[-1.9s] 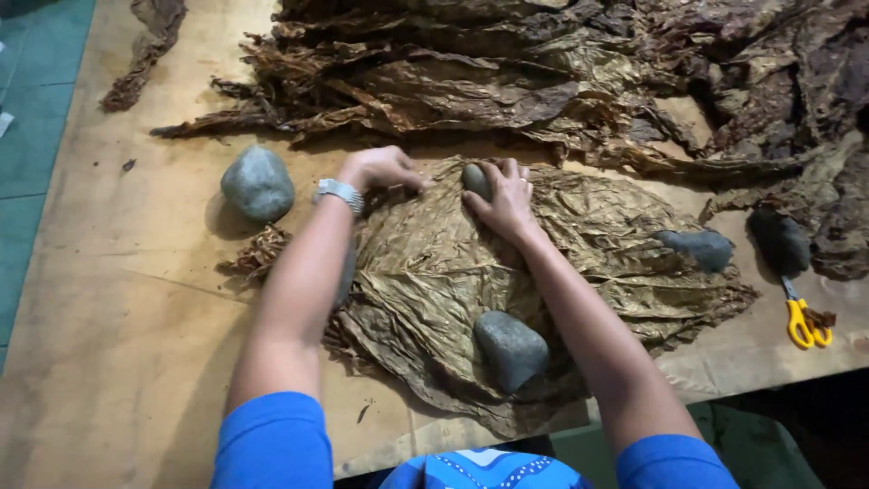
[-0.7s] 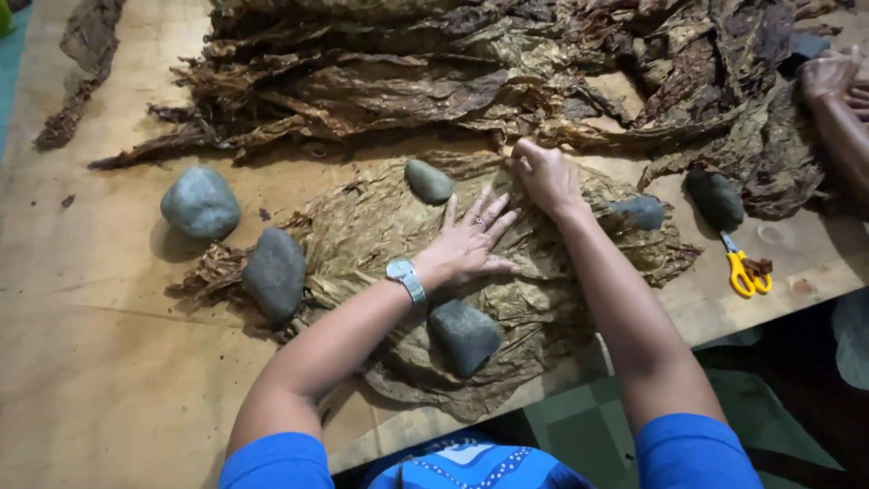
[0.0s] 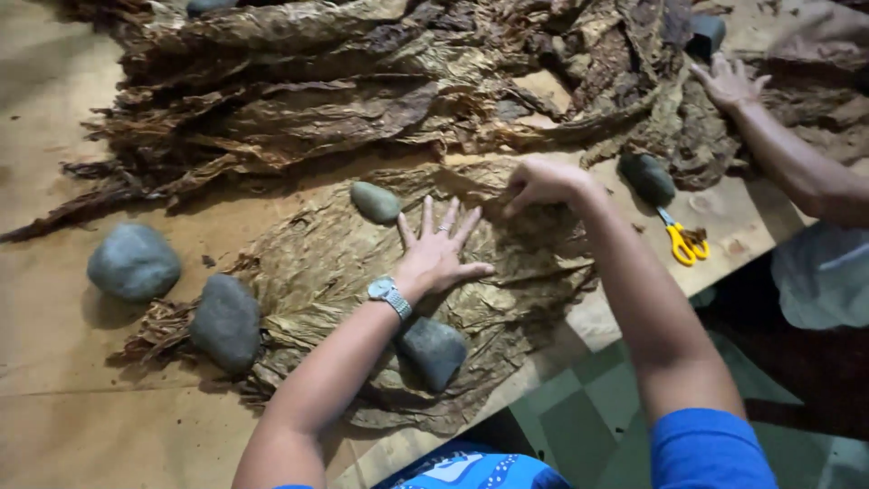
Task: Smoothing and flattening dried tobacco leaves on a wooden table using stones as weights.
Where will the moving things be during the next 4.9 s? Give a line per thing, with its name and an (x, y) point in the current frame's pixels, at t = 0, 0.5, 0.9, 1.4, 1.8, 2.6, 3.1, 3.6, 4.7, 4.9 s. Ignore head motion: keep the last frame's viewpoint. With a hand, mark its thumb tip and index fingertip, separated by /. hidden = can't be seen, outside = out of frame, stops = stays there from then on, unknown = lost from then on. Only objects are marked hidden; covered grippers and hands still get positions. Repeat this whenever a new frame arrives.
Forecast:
dark triangular stone: (578, 207) (578, 207) (578, 207) (578, 207) (578, 207) (578, 207) (578, 207) (555, 211) (574, 221) (548, 234)
broad tan tobacco leaf: (380, 272) (384, 263) (388, 269) (392, 271) (464, 281) (479, 270) (434, 274) (454, 294) (452, 285) (431, 283)
left hand: (492, 271)/(477, 213) (524, 257)/(520, 192) (534, 250)/(505, 190) (527, 234)/(485, 173) (523, 219)/(470, 159) (578, 144)/(576, 146) (595, 194)/(574, 184) (514, 172)/(503, 163) (520, 175)/(528, 157) (473, 183)/(468, 178)
right hand: (503, 217)/(513, 199) (514, 162)/(518, 157) (549, 219)/(547, 194) (552, 202)/(562, 187) (631, 207)/(644, 192) (649, 182)/(662, 185) (606, 109)/(626, 91) (542, 235)/(548, 192) (563, 235)/(596, 190) (535, 258)/(550, 209)

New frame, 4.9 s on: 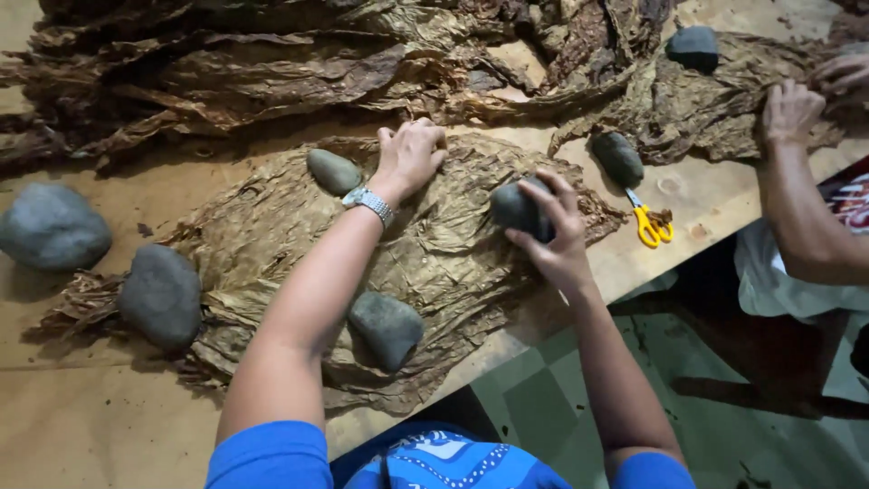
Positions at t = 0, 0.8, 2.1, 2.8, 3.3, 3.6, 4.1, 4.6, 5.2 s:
small oval greenish stone: (333, 171) (333, 171) (336, 83) (335, 169) (335, 145) (337, 157) stops
dark triangular stone: (520, 208) (533, 189) (527, 197) stops
oblong gray stone: (160, 295) (160, 295) (160, 295) (160, 295) (160, 295) (160, 295) (160, 295) (195, 305) (182, 300)
broad tan tobacco leaf: (401, 258) (402, 243) (330, 262) (330, 260) (300, 264) (273, 279) (278, 292) stops
left hand: (447, 155)/(442, 150) (423, 104)/(424, 102) (337, 165)/(327, 138) (296, 127)/(286, 119) (231, 186)/(221, 178) (222, 231)/(212, 230) (218, 252)/(189, 210) (217, 256)/(198, 233) (195, 242)/(189, 230)
right hand: (506, 233)/(523, 182) (520, 214)/(524, 171) (344, 74)/(340, 27) (348, 187)/(328, 154) (339, 163)/(334, 127) (227, 246)/(216, 214) (223, 255)/(214, 214) (202, 256)/(207, 213) (259, 261)/(240, 234)

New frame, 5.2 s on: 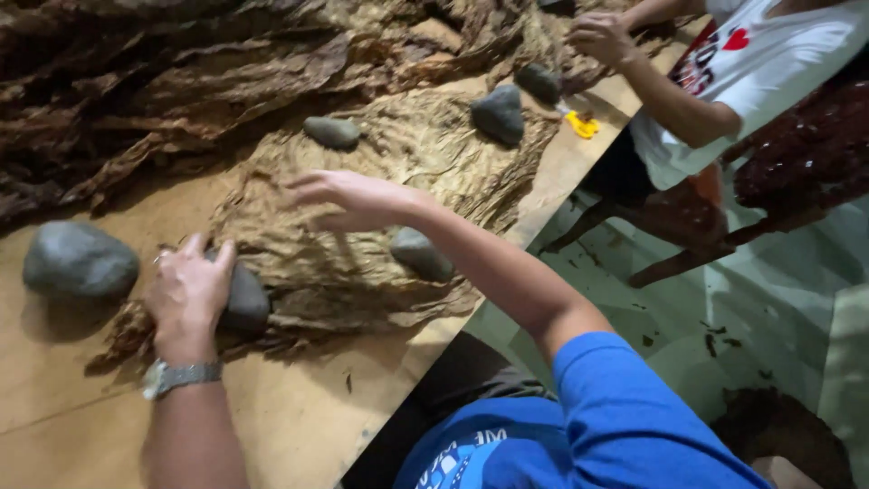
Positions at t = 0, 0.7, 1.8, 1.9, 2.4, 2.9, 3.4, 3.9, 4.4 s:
gray triangular stone: (422, 253) (422, 253) (395, 237) (405, 240) stops
oblong gray stone: (238, 295) (213, 286) stops
broad tan tobacco leaf: (380, 177) (380, 177) (397, 190) (393, 190) (389, 190) (382, 197) (368, 191) stops
left hand: (230, 240)/(210, 240) (418, 309)/(391, 252) (426, 321)/(428, 307) (423, 320)/(427, 304) (424, 305)/(419, 298) (434, 305)/(413, 302) (406, 314)/(351, 273) (420, 321)/(367, 292) (413, 328)/(360, 301)
right hand: (308, 225)/(280, 209) (424, 206)/(414, 174) (401, 245)/(388, 222) (416, 229)/(402, 212) (498, 207)/(496, 199) (519, 228)/(513, 226) (461, 263)/(445, 204) (428, 247)/(403, 205) (237, 258)/(197, 246)

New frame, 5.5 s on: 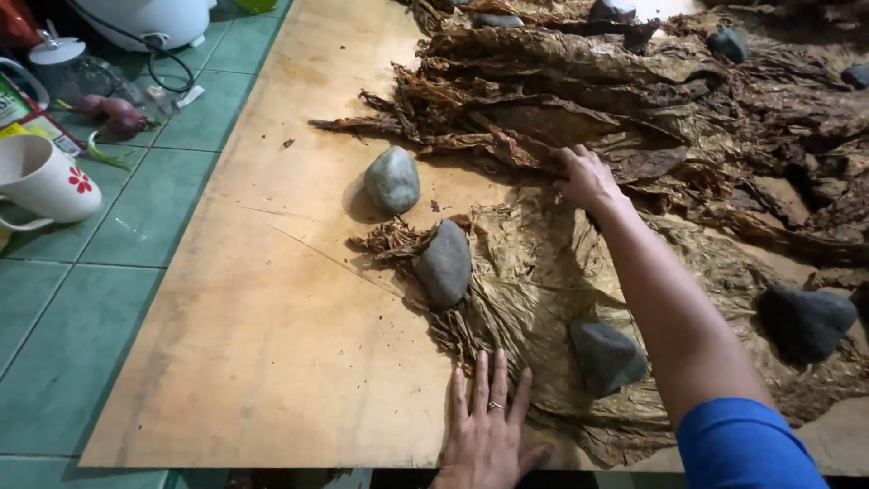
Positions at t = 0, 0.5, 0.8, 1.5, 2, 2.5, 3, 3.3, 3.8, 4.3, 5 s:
dark brown tobacco leaf: (570, 132) (570, 132) (574, 124) (679, 147) (599, 329) (610, 392) (595, 407) (628, 428) (613, 395) (568, 422) (567, 459)
left hand: (559, 447)/(529, 367) (554, 447)/(530, 363) (550, 447)/(530, 362) (555, 439)/(545, 376) (562, 334)/(572, 276) (560, 388)/(561, 392) (563, 422)/(559, 435) (578, 455)/(572, 464) (576, 438)/(580, 430) (533, 416)/(531, 389) (496, 399)/(497, 367)
right hand: (558, 186)/(554, 151) (579, 127)/(593, 91) (577, 130)/(585, 117) (694, 125)/(687, 131) (608, 319)/(598, 310) (651, 431)/(648, 398) (605, 368)/(598, 364) (656, 335)/(641, 338) (631, 320)/(627, 295) (528, 355)/(528, 332) (548, 364)/(531, 348)

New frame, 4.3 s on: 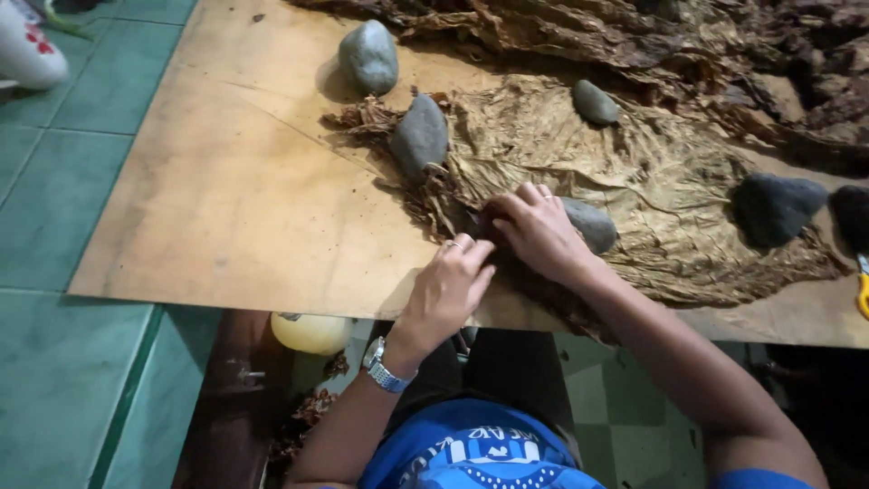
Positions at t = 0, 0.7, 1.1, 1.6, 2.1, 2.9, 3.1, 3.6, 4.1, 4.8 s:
oblong gray stone: (418, 136) (418, 136) (418, 136) (418, 136) (418, 136) (418, 136) (418, 136) (413, 154) (406, 141) (447, 116)
dark brown tobacco leaf: (523, 272) (515, 290) (516, 308) (529, 298) (644, 203) (553, 188) (546, 182) (555, 184) (560, 180) (582, 182)
left hand: (492, 272)/(493, 249) (456, 251)/(458, 222) (485, 263)/(483, 233) (475, 239)/(426, 213) (536, 220)/(546, 188) (479, 187)/(481, 151) (479, 187)/(482, 151) (484, 181)/(486, 149) (478, 181)/(471, 147) (439, 153)/(441, 125)
right hand: (494, 226)/(496, 205) (509, 224)/(494, 209) (471, 253)/(476, 243) (594, 304)/(586, 314) (704, 113)/(726, 118) (493, 194)/(501, 161) (512, 140)/(517, 131) (388, 176)/(400, 127) (396, 170)/(394, 98) (436, 119)/(459, 41)

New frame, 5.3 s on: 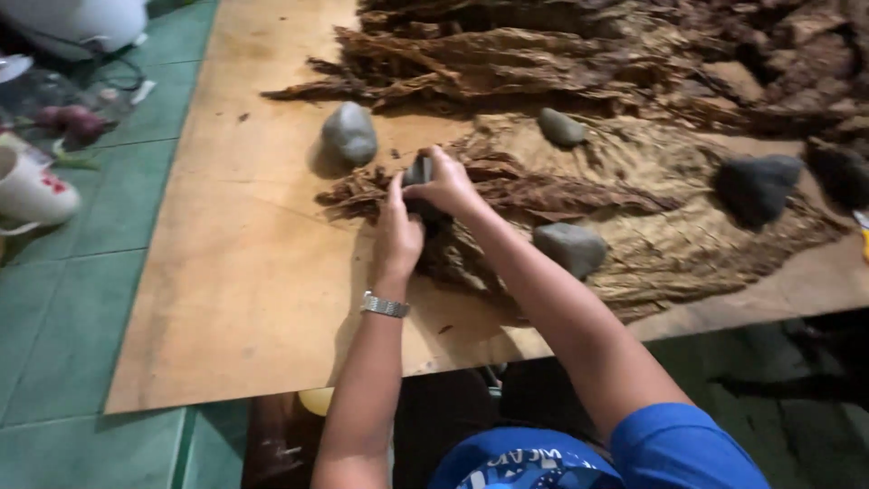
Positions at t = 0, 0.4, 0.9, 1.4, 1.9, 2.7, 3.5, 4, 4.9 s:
small oval greenish stone: (562, 128) (562, 128) (562, 128) (562, 128) (562, 128) (562, 128) (562, 128) (562, 128) (518, 143)
dark brown tobacco leaf: (550, 194) (526, 189) (533, 188) (541, 194) (524, 180) (523, 175) (521, 187) (538, 178) (536, 184)
left hand: (411, 220)/(400, 172) (416, 191)/(432, 176) (476, 213)/(481, 210) (500, 229)/(508, 215) (503, 241)/(510, 236) (507, 120)/(506, 118) (500, 130)/(503, 125) (520, 160)/(500, 133) (508, 153)/(491, 116)
right hand: (401, 194)/(418, 150) (485, 160)/(488, 141) (567, 194)/(571, 188) (565, 168)/(579, 160) (537, 128)/(544, 124) (542, 169)/(534, 152) (555, 173)/(541, 151) (565, 114)/(568, 105) (519, 162)/(524, 133)

